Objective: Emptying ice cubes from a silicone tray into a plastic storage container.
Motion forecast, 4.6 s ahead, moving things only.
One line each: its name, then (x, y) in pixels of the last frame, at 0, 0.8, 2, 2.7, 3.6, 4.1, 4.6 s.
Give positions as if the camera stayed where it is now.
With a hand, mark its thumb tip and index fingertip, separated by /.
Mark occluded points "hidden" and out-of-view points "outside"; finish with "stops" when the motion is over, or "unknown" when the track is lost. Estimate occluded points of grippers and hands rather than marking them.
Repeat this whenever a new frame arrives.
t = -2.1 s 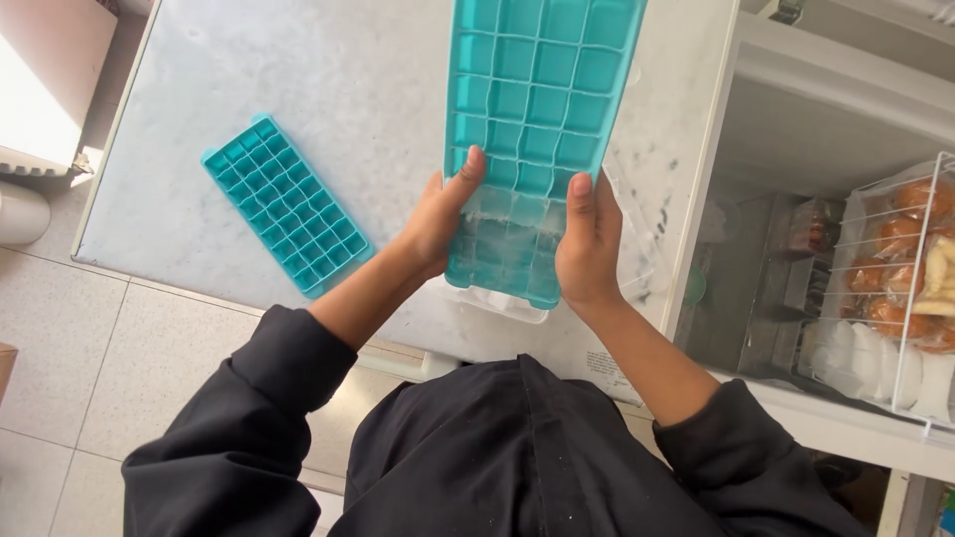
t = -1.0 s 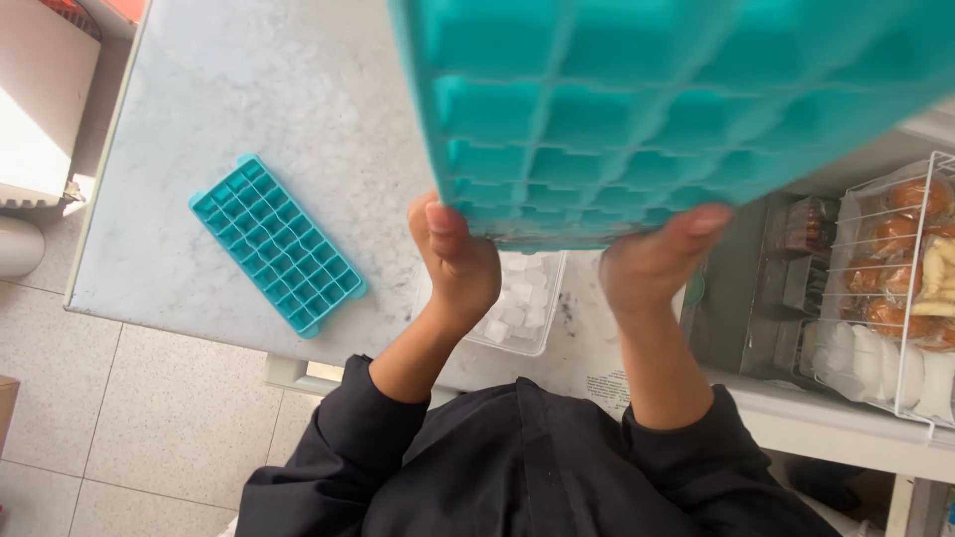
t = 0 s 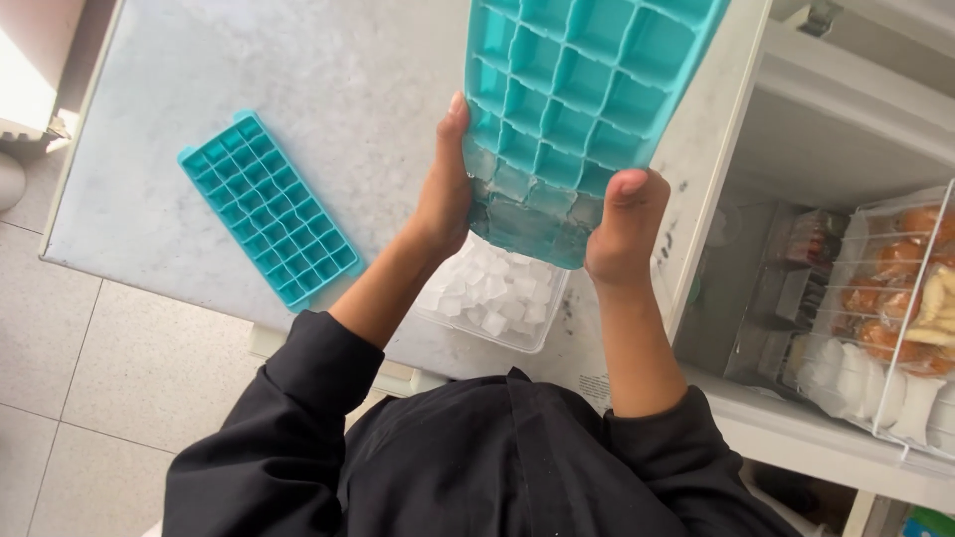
teal silicone ice cube tray: (563, 127) (569, 157) (469, 339) (466, 333) (461, 343) (460, 321) (460, 330)
left hand: (456, 109)/(487, 88) (451, 176)/(501, 200) (481, 310)/(468, 272) (469, 297)/(446, 301) (492, 308)/(462, 298) (489, 285)/(451, 281) (496, 285)/(459, 286)
right hand: (628, 178)/(610, 207) (649, 173)/(601, 153) (529, 271)/(527, 240) (528, 265)/(538, 252) (539, 258)/(546, 245) (529, 276)/(550, 248) (523, 266)/(543, 251)

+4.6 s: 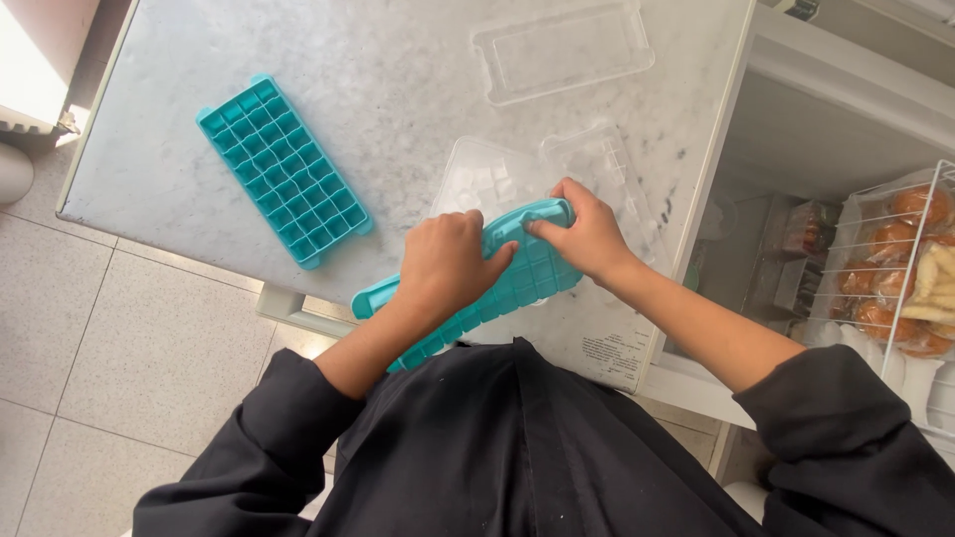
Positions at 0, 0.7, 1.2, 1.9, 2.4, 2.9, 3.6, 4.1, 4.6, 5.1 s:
teal silicone ice cube tray: (470, 288) (462, 292) (464, 320) (463, 292) (493, 312) (523, 293) (475, 227) (476, 241) (475, 254) (472, 235)
left hand: (506, 242)/(469, 244) (493, 264)/(454, 266) (481, 327)/(472, 305) (478, 343)/(459, 335) (491, 362)/(473, 336) (506, 287)/(491, 271) (478, 213)/(456, 190) (491, 251)/(465, 198) (498, 283)/(474, 191) (505, 247)/(449, 188)
right hand: (531, 227)/(550, 214) (531, 271)/(550, 239) (539, 324)/(565, 313) (567, 351)/(600, 353) (612, 310)/(636, 304) (574, 337)/(607, 314) (546, 204)/(578, 188) (547, 220)/(571, 213) (556, 203)/(567, 206) (515, 201)/(540, 198)

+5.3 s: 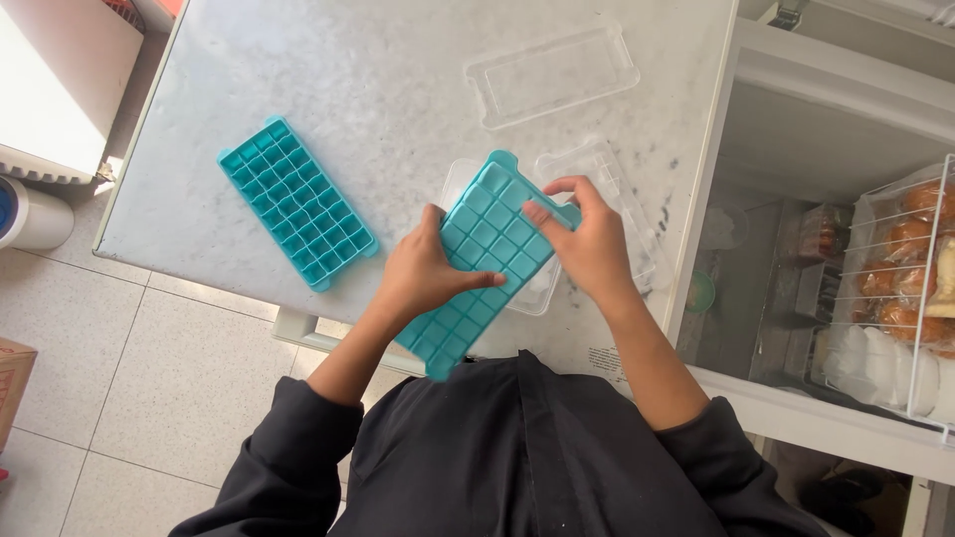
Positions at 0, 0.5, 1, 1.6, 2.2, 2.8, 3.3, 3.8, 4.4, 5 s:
teal silicone ice cube tray: (475, 265) (487, 268) (494, 279) (516, 295) (509, 276) (505, 296) (506, 274) (509, 281) (507, 273) (503, 284)
left hand: (499, 278)/(446, 228) (492, 255)/(442, 259) (499, 266)/(454, 284) (539, 303)/(492, 303) (521, 282)/(475, 270) (503, 280)/(473, 248) (507, 257)/(467, 247) (513, 257)/(473, 260) (507, 249)/(471, 259) (504, 247)/(482, 217)
right hand: (524, 206)/(546, 195) (502, 270)/(515, 239) (528, 269)/(534, 252) (542, 288)/(532, 266) (539, 270)/(537, 258) (526, 281)/(546, 260) (521, 253)/(555, 240) (524, 249)/(546, 222) (517, 233)/(540, 209) (524, 234)/(539, 197)

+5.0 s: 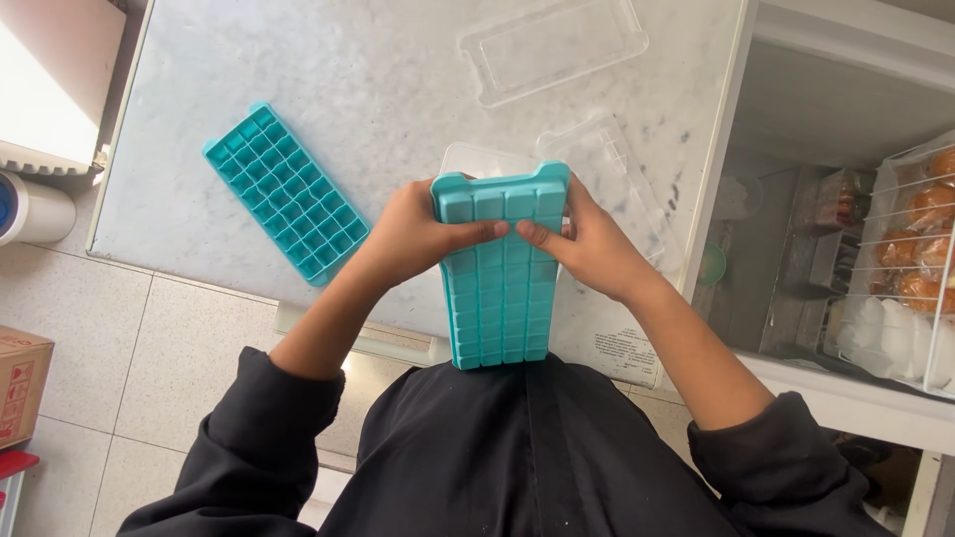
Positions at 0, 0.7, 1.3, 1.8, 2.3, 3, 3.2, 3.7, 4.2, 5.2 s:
left hand: (502, 234)/(479, 202) (495, 242)/(479, 222) (502, 258)/(485, 227) (486, 241)/(477, 216) (498, 234)/(483, 195) (497, 226)/(480, 204) (490, 220)/(471, 197) (500, 216)/(475, 208) (501, 211)/(470, 202) (466, 215)/(450, 208)
right hand: (523, 220)/(539, 179) (526, 235)/(535, 206) (507, 249)/(531, 220) (501, 229)/(532, 217) (499, 226)/(528, 210) (524, 221)/(529, 182) (514, 215)/(526, 183) (503, 209)/(527, 187) (496, 207)/(523, 177) (514, 225)/(536, 184)

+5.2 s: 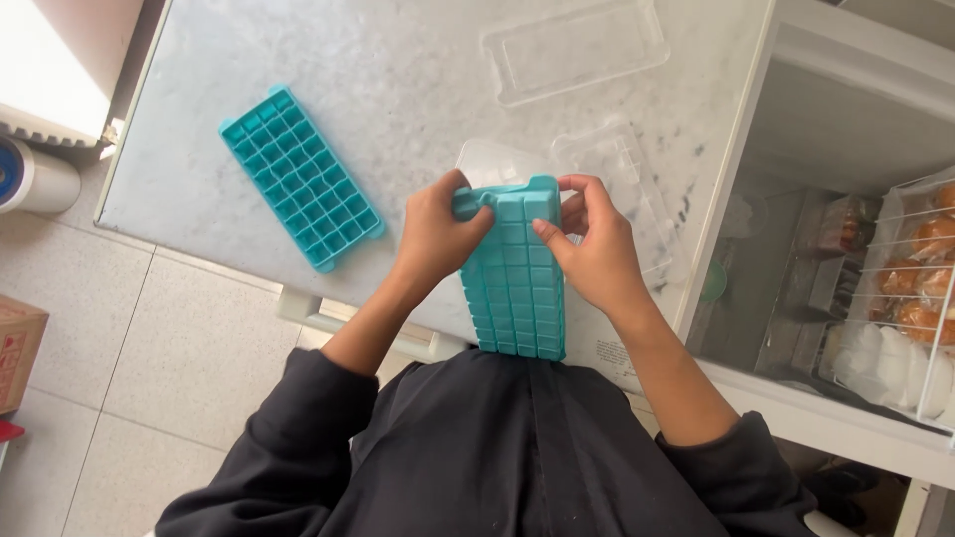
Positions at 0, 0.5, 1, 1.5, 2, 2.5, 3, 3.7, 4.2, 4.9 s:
teal silicone ice cube tray: (513, 270) (513, 268) (489, 280) (503, 275) (492, 282) (479, 297) (527, 277) (547, 288) (533, 295) (534, 284)
left hand: (485, 211)/(469, 204) (514, 224)/(481, 202) (487, 220)/(458, 217) (494, 223)/(475, 203) (500, 232)/(466, 222) (487, 241)/(456, 238) (494, 223)/(472, 218) (515, 230)/(492, 220) (522, 244)/(500, 214) (516, 229)/(491, 194)
right hand: (534, 224)/(558, 185) (528, 239)/(562, 193) (506, 309)/(529, 276) (521, 316)/(539, 284) (531, 339)/(542, 324) (526, 353)/(538, 335) (572, 315)/(588, 297) (595, 313)/(607, 299) (569, 327)/(589, 319) (564, 321)/(588, 308)

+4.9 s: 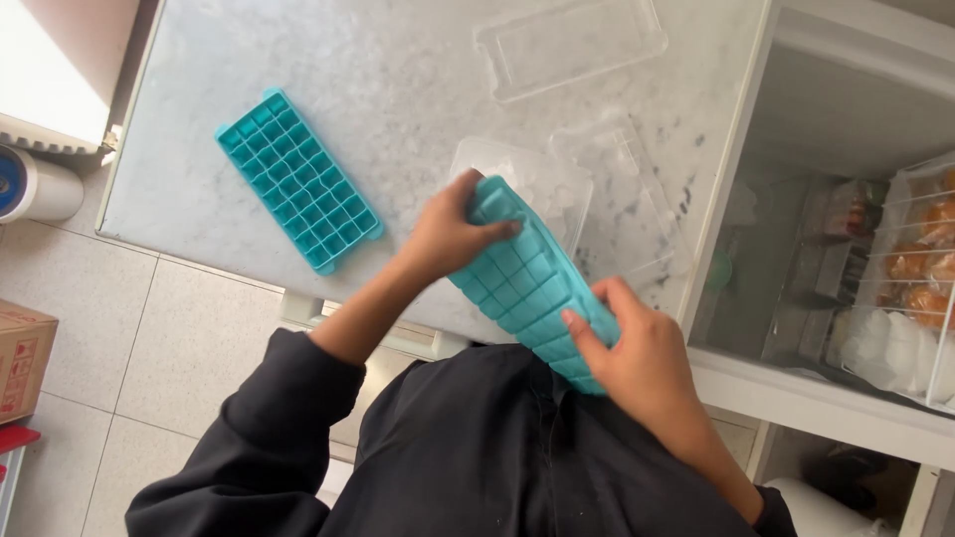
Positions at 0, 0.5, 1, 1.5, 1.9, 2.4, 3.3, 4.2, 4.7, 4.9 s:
teal silicone ice cube tray: (534, 286) (547, 285) (551, 279) (552, 285) (543, 287) (544, 291) (545, 291) (541, 294) (558, 302) (554, 301)
left hand: (515, 231)/(489, 196) (505, 255)/(472, 216) (527, 255)/(498, 231) (500, 253)/(477, 225) (499, 242)/(484, 216) (509, 264)/(474, 222) (518, 273)/(472, 214) (522, 261)/(493, 184) (521, 261)/(513, 222) (524, 249)/(509, 220)
right hand: (564, 324)/(589, 310) (585, 313)/(601, 300) (581, 319)/(603, 313) (592, 305)/(607, 293) (566, 310)/(589, 300) (570, 313)/(591, 307) (573, 310)/(586, 301) (563, 332)/(583, 323) (567, 314)/(589, 312) (561, 307)/(584, 308)

